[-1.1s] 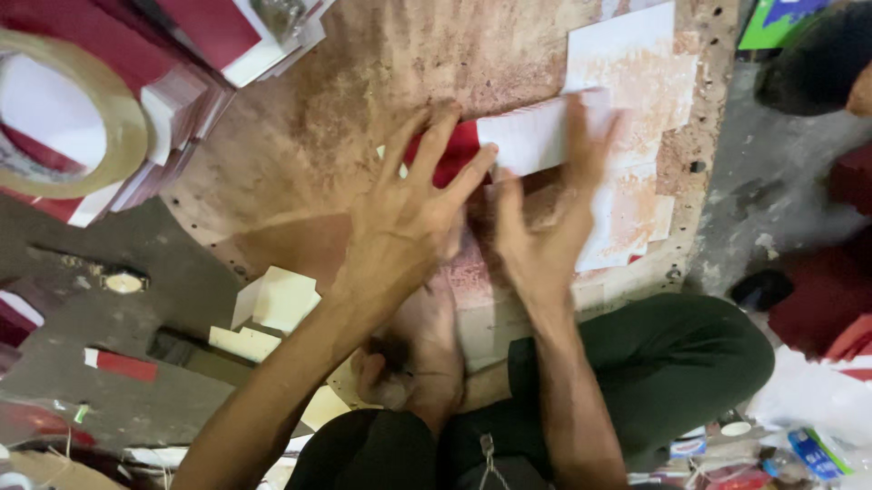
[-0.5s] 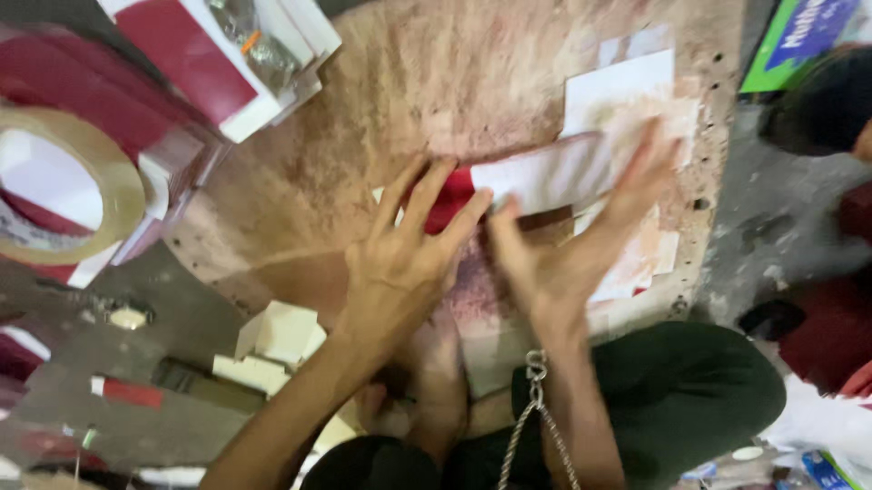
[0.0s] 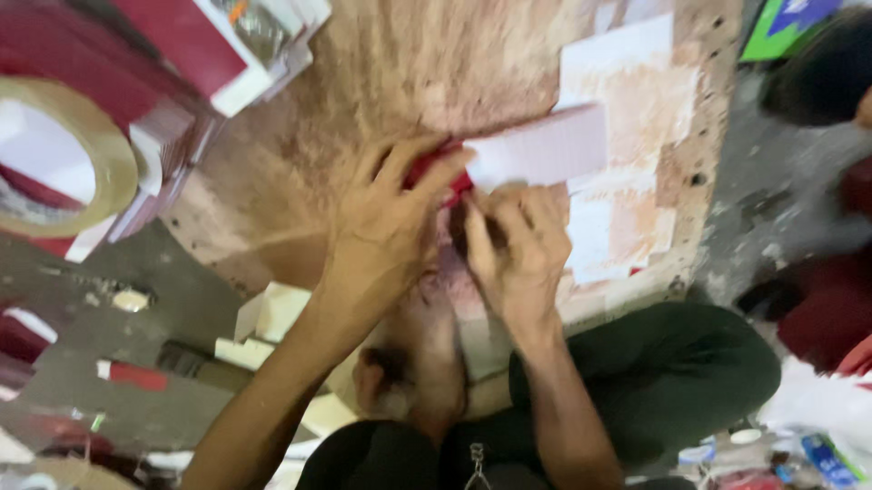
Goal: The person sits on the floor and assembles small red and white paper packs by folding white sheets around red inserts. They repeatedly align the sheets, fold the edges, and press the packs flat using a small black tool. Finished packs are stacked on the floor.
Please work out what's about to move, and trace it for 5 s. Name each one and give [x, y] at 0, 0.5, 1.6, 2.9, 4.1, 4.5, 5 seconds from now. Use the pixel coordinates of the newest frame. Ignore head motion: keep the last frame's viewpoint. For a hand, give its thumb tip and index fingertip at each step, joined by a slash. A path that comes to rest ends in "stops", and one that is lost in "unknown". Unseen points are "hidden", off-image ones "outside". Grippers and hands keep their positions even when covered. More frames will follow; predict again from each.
fanned stack of red and white paper blanks: [504, 157] [511, 161] [499, 157] [523, 160] [527, 164] [517, 169] [498, 166]
round black tool with wooden handle: [826, 79] [826, 79] [826, 79] outside [547, 209] [686, 163] [578, 256]
left hand: [441, 202]/[459, 149] [434, 192]/[440, 161] [450, 149]/[445, 128] [483, 206]/[488, 168] [498, 210]/[466, 146] [505, 212]/[462, 151] [487, 206]/[452, 138]
right hand: [478, 210]/[485, 204] [472, 203]/[481, 200] [469, 190]/[477, 188] outside [530, 207]/[577, 151] [636, 182]/[705, 141] [524, 243]/[577, 176]

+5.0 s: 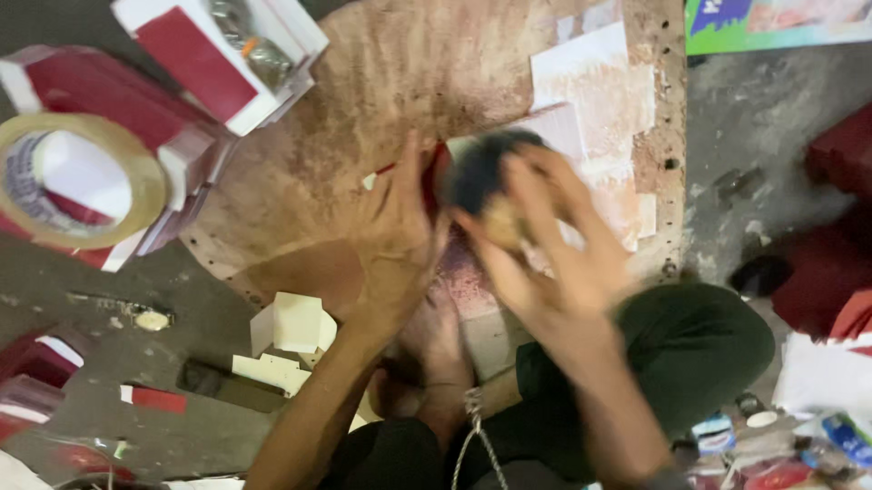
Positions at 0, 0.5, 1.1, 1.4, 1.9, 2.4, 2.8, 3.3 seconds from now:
fanned stack of red and white paper blanks: [461, 152] [480, 167] [496, 130] [474, 140] [472, 152] [451, 149] [460, 144] [485, 142]
round black tool with wooden handle: [497, 191] [553, 154] [551, 175] [554, 151] [577, 192] [493, 109] [549, 120] hidden
left hand: [457, 191]/[413, 130] [465, 199]/[398, 138] [454, 186]/[417, 128] [463, 182]/[411, 130] [466, 192]/[416, 138] [460, 185]/[406, 123] [452, 191]/[427, 151] [426, 185]/[436, 164]
right hand: [485, 213]/[515, 141] [522, 173]/[556, 116] [530, 211]/[541, 149] [532, 170]/[561, 113] [582, 193]/[632, 147] [484, 150]/[504, 86] [545, 150]/[606, 92] [704, 77]/[759, 45]

